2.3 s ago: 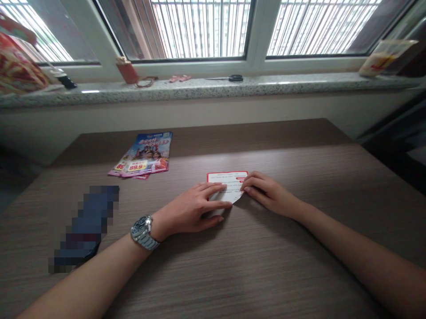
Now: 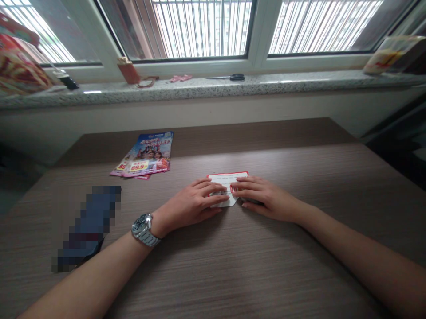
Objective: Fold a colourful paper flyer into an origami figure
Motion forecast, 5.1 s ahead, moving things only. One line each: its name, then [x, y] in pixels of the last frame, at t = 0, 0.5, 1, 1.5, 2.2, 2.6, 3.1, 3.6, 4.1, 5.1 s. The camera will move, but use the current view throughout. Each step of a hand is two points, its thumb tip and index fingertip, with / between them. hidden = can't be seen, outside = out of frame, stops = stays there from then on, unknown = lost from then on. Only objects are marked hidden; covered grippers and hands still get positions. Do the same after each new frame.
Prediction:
left hand: [220, 209]/[232, 200] [220, 206]/[228, 205] [221, 196]/[218, 191] [217, 196]/[223, 185] [220, 193]/[218, 193] [223, 193]/[223, 189] [223, 191]/[224, 185] [221, 197]/[224, 192] [224, 214]/[235, 195] [227, 214]/[236, 192]
right hand: [245, 206]/[231, 197] [244, 206]/[230, 197] [243, 209]/[228, 196] [243, 209]/[228, 195] [243, 215]/[229, 206] [242, 219]/[228, 209] [240, 219]/[224, 204] [241, 217]/[226, 204] [246, 211]/[231, 194] [246, 211]/[232, 196]

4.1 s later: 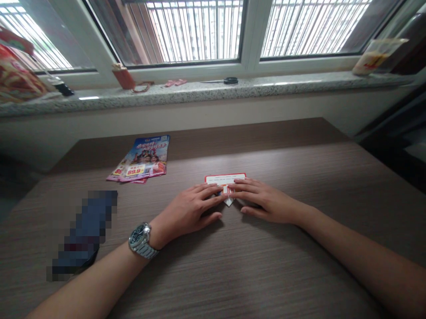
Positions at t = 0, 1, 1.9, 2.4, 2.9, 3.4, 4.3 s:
right hand: [243, 212]/[228, 196] [243, 212]/[228, 197] [248, 222]/[231, 209] [247, 222]/[231, 211] [242, 205]/[230, 190] [242, 205]/[230, 190] [242, 206]/[229, 195]

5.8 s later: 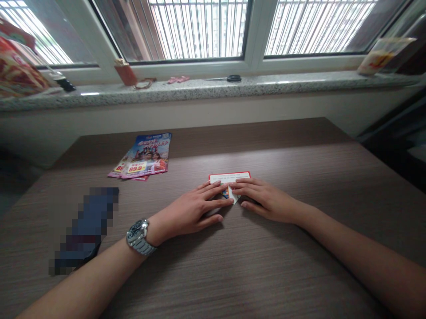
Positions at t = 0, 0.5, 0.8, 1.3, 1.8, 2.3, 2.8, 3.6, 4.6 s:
left hand: [222, 220]/[235, 203] [223, 218]/[236, 203] [222, 216]/[235, 203] [223, 216]/[235, 201] [223, 216]/[235, 200] [224, 215]/[235, 196] [225, 215]/[235, 196] [224, 215]/[234, 197] [202, 192]/[214, 182]
right hand: [244, 206]/[232, 196] [245, 206]/[233, 200] [248, 213]/[234, 207] [248, 213]/[234, 206] [247, 212]/[234, 206] [247, 210]/[233, 202] [246, 209]/[233, 202] [246, 214]/[234, 206] [247, 213]/[234, 205]

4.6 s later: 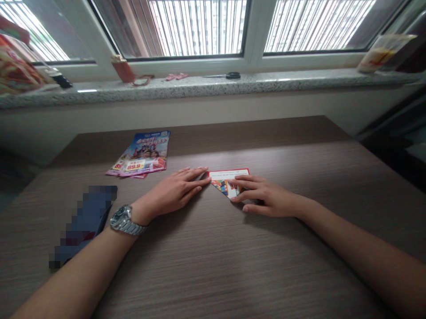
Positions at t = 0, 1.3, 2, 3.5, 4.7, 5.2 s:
folded red-edged paper flyer: [229, 183] [228, 182] [224, 182] [224, 183] [220, 181] [221, 186]
left hand: [200, 190]/[213, 180] [226, 213]/[236, 192] [229, 217]/[237, 194] [230, 218]/[239, 198] [228, 212]/[232, 190] [228, 212]/[234, 194]
right hand: [245, 210]/[233, 203] [244, 201]/[234, 194] [243, 190]/[236, 186] [241, 173]/[242, 175] [239, 189]/[231, 186] [242, 188]/[232, 182]

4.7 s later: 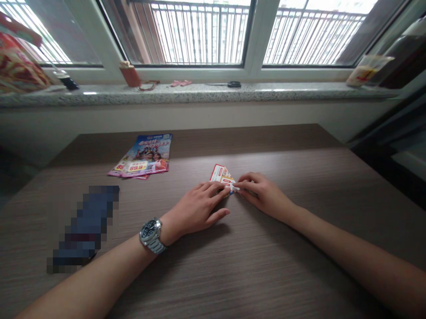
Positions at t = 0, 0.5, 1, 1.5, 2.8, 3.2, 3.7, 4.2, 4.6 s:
left hand: [229, 212]/[233, 192] [229, 213]/[235, 195] [231, 216]/[235, 196] [229, 215]/[235, 196] [226, 227]/[236, 209] [226, 227]/[236, 209] [226, 227]/[237, 203] [225, 217]/[237, 198] [224, 214]/[236, 199]
right hand: [240, 191]/[232, 188] [242, 190]/[233, 184] [239, 192]/[240, 192] [234, 201]/[237, 202] [241, 183]/[243, 185] [241, 179]/[243, 182] [238, 190]/[241, 192] [236, 209]/[237, 207] [234, 205]/[235, 204]

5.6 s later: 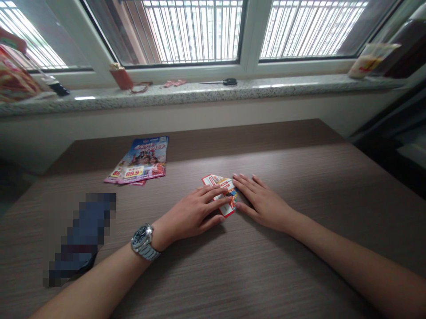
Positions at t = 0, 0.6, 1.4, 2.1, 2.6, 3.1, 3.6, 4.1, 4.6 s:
folded red-edged paper flyer: [220, 192] [220, 193] [220, 192] [217, 183] stops
left hand: [223, 218]/[235, 200] [223, 217]/[233, 200] [224, 216]/[233, 198] [221, 208]/[226, 187] [221, 208]/[226, 188] stops
right hand: [236, 205]/[229, 182] [233, 201]/[229, 179] [232, 203]/[227, 181] [235, 206]/[225, 186] [234, 209]/[224, 192] [236, 201]/[228, 181] [234, 202]/[227, 182] [234, 203]/[227, 183] [234, 205]/[225, 184]

